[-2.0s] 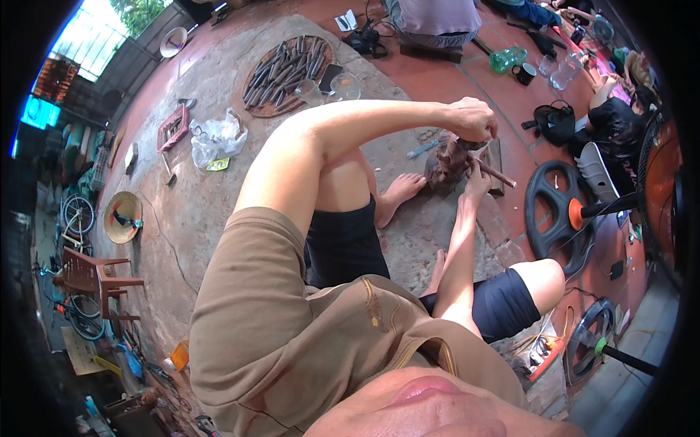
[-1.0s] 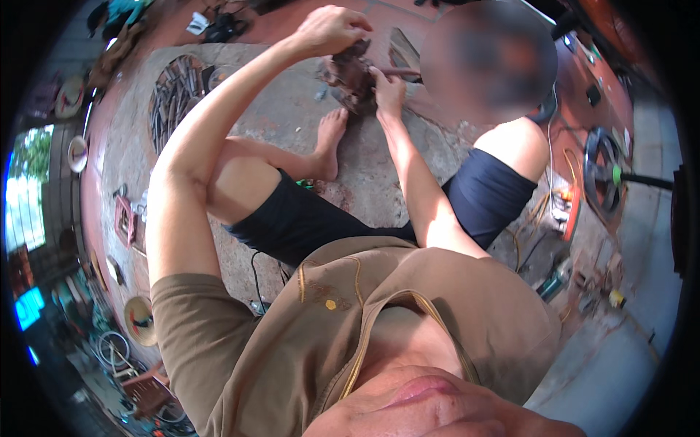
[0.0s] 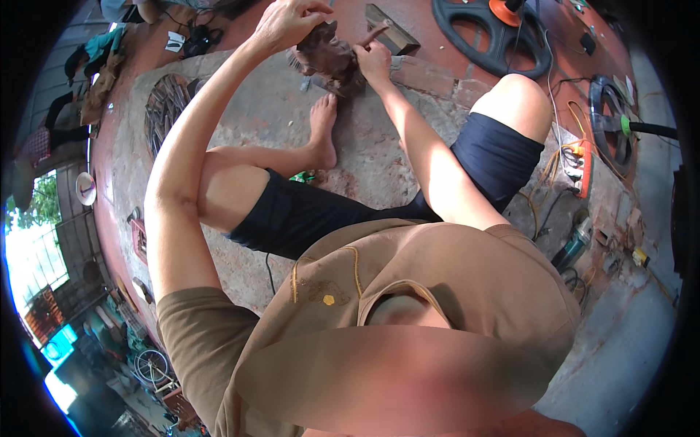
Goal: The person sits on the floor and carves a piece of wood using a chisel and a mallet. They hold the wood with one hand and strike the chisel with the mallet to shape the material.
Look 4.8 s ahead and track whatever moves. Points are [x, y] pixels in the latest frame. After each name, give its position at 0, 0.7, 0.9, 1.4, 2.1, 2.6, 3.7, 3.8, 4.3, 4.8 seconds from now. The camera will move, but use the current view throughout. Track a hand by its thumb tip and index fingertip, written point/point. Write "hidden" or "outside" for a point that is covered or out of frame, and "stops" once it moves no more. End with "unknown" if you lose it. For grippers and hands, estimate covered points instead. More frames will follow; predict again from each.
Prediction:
dark carved wooden statue: [327, 57] [312, 55] [318, 55] [328, 53] [330, 59] [327, 56] [329, 63] stops
wooden-handled chisel: [372, 36] [370, 57] [370, 52] [372, 37] [377, 48] [358, 35] [372, 51] [365, 43] [347, 35] [349, 37]
left hand: [325, 14]/[328, 9] [287, 14]/[293, 8] [305, 15]/[307, 10] [312, 17]/[323, 13] [306, 26]/[323, 22] [302, 30]/[321, 25] [301, 38]/[320, 35] [298, 44]/[319, 39] [299, 43]/[318, 39] [308, 49]/[322, 45]
right hand: [352, 44]/[359, 51] [348, 66]/[349, 67] [350, 64]/[354, 60] [351, 46]/[356, 45] [355, 56]/[360, 58] [339, 45]/[350, 44] [350, 61]/[360, 61] [348, 58]/[358, 57] [331, 48]/[339, 46] [338, 55]/[343, 51]

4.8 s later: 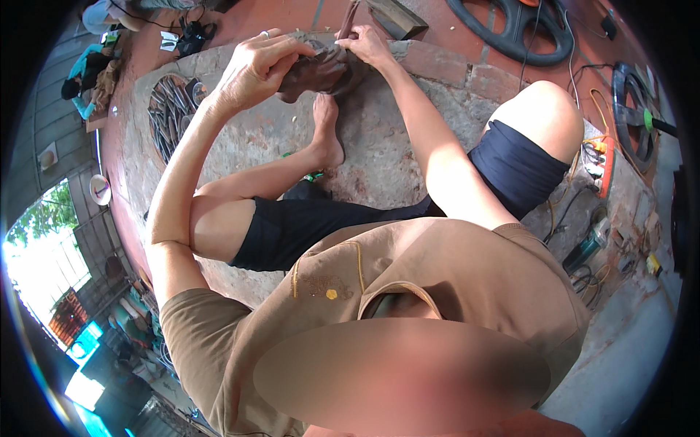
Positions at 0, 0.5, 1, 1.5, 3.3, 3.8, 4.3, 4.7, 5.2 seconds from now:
dark carved wooden statue: [317, 72] [314, 70] [316, 70] [316, 63] [319, 61] [319, 60] [320, 62] [319, 59] [316, 47]
wooden-handled chisel: [347, 24] [340, 17] [349, 24] [390, 40] [373, 22] [371, 22] [369, 21] [376, 23] [388, 32]
left hand: [293, 55]/[307, 48] [289, 53]/[304, 47] [291, 51]/[306, 46] [286, 34]/[298, 28] [291, 30]/[305, 25] [291, 30]/[304, 24] [292, 30]/[306, 24] [292, 25]/[305, 19] [273, 8]/outside
right hand: [337, 45]/[342, 39] [325, 37]/[334, 35] [333, 41]/[342, 37] [363, 40]/[365, 40] [351, 33]/[356, 31] [350, 33]/[357, 31] [358, 36]/[364, 32] stops

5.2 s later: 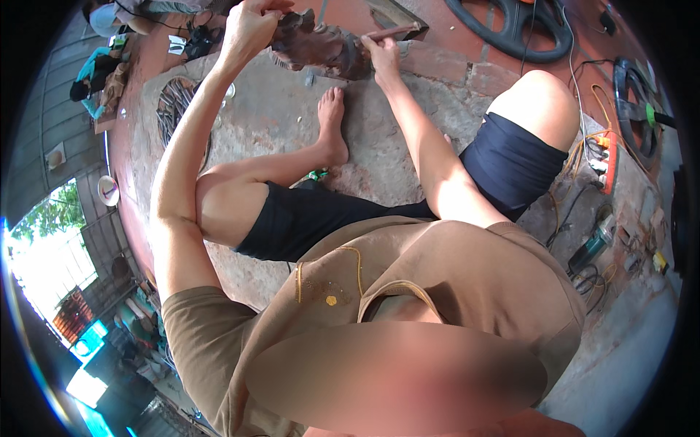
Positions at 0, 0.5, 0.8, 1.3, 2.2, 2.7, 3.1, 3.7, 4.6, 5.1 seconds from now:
wooden-handled chisel: [389, 33] [388, 24] [385, 23] [392, 45] [393, 47] [392, 39] [390, 56] [380, 63] [396, 42] [368, 13]
left hand: [277, 10]/[287, 1] outside outside outside outside [287, 0]/outside [286, 1]/outside outside [300, 17]/[270, 9] [303, 2]/outside
right hand: [362, 37]/[365, 36] [364, 31]/[370, 33] [368, 33]/[375, 35] [370, 49]/[372, 50] [365, 44]/[366, 45] [363, 41]/[367, 44] [363, 51]/[366, 53] [360, 66]/[363, 68] [368, 37]/[367, 41] [349, 26]/[362, 24]

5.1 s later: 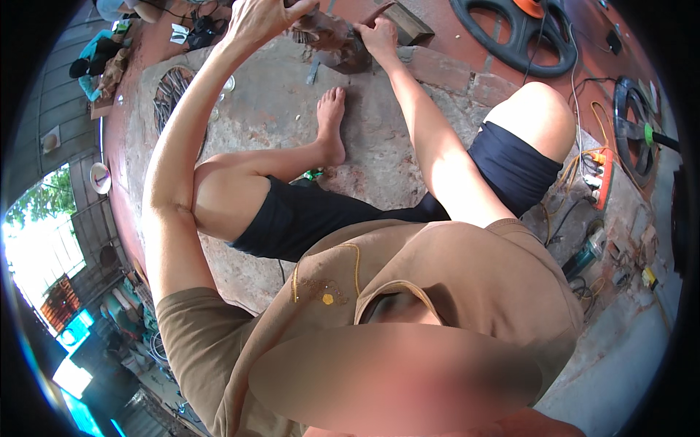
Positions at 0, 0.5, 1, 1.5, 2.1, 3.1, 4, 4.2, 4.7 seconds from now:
wooden-handled chisel: [374, 15] [378, 20] [386, 20] [353, 7] [384, 29] [382, 12] [401, 59] stops
left hand: [312, 1]/outside outside [315, 1]/outside [312, 3]/outside [313, 2]/outside [321, 1]/outside outside outside outside
right hand: [354, 27]/[367, 26] [358, 33]/[369, 33] [356, 29]/[368, 30] [340, 15]/[356, 15] [360, 40]/[367, 39] [360, 25]/[372, 24] [379, 69]/[384, 70] stops

